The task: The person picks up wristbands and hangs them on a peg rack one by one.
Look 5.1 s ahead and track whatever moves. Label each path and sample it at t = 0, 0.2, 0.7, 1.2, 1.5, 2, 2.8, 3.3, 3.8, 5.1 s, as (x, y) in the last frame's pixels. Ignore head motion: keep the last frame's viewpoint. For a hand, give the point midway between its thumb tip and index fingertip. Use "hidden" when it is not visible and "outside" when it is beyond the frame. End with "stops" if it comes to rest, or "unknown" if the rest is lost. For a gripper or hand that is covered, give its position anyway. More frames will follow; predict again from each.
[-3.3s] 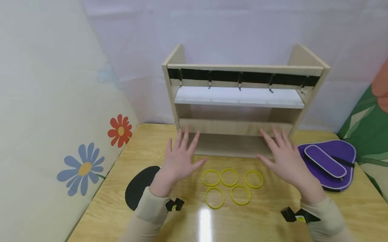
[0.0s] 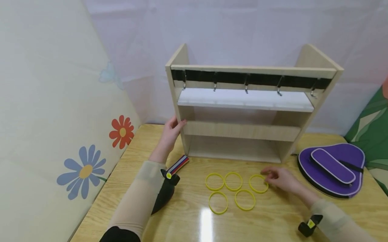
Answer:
yellow wristband: (259, 184) (259, 184) (260, 184) (264, 180) (264, 175) (261, 169) (246, 148) (235, 137) (216, 127) (190, 94)
right hand: (249, 176) (249, 177) (250, 176) (254, 171) (255, 167) (254, 161) (242, 143) (232, 133) (213, 124) (187, 102)

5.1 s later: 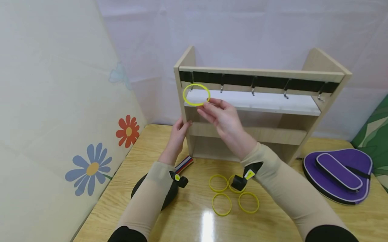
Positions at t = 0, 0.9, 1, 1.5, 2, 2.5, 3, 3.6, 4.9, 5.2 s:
right hand: (194, 103) (189, 107) (188, 107) (189, 111) (204, 123) (216, 139) (226, 157) (231, 168) (230, 175) (233, 172)

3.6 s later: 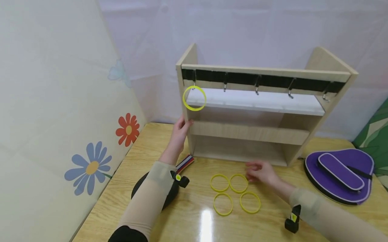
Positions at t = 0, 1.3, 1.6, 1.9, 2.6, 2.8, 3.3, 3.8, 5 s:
yellow wristband: (239, 183) (240, 183) (242, 178) (244, 171) (248, 160) (249, 158) (247, 149) (247, 138) (234, 106)
right hand: (233, 168) (231, 175) (234, 171) (237, 165) (242, 152) (243, 149) (243, 144) (244, 134) (230, 109)

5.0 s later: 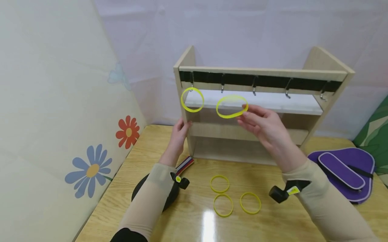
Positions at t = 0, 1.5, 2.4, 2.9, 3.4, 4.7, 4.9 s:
yellow wristband: (232, 107) (222, 100) stops
right hand: (228, 110) (218, 109) (226, 130) (235, 151) (241, 170) (237, 189) (238, 190)

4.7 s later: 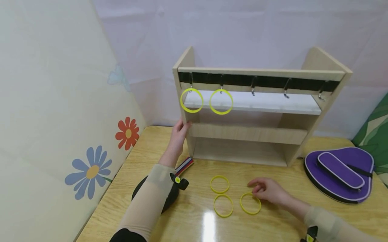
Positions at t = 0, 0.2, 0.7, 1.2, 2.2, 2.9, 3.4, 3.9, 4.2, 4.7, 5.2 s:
yellow wristband: (250, 203) (250, 203) (251, 203) (251, 195) (258, 173) (263, 153) (262, 137) (256, 120) (259, 111) (258, 100) (255, 103)
right hand: (237, 189) (238, 191) (239, 191) (242, 186) (251, 167) (258, 151) (258, 135) (252, 120) (254, 112) (252, 106) (246, 110)

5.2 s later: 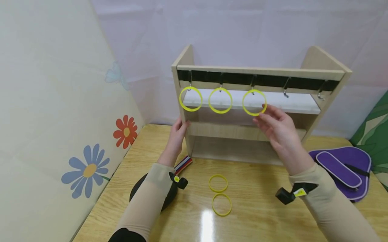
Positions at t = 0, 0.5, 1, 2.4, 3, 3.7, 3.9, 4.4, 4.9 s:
right hand: (246, 109) (241, 112) (238, 129) (217, 166) (212, 172) (211, 176) (212, 176) (212, 176) (215, 171)

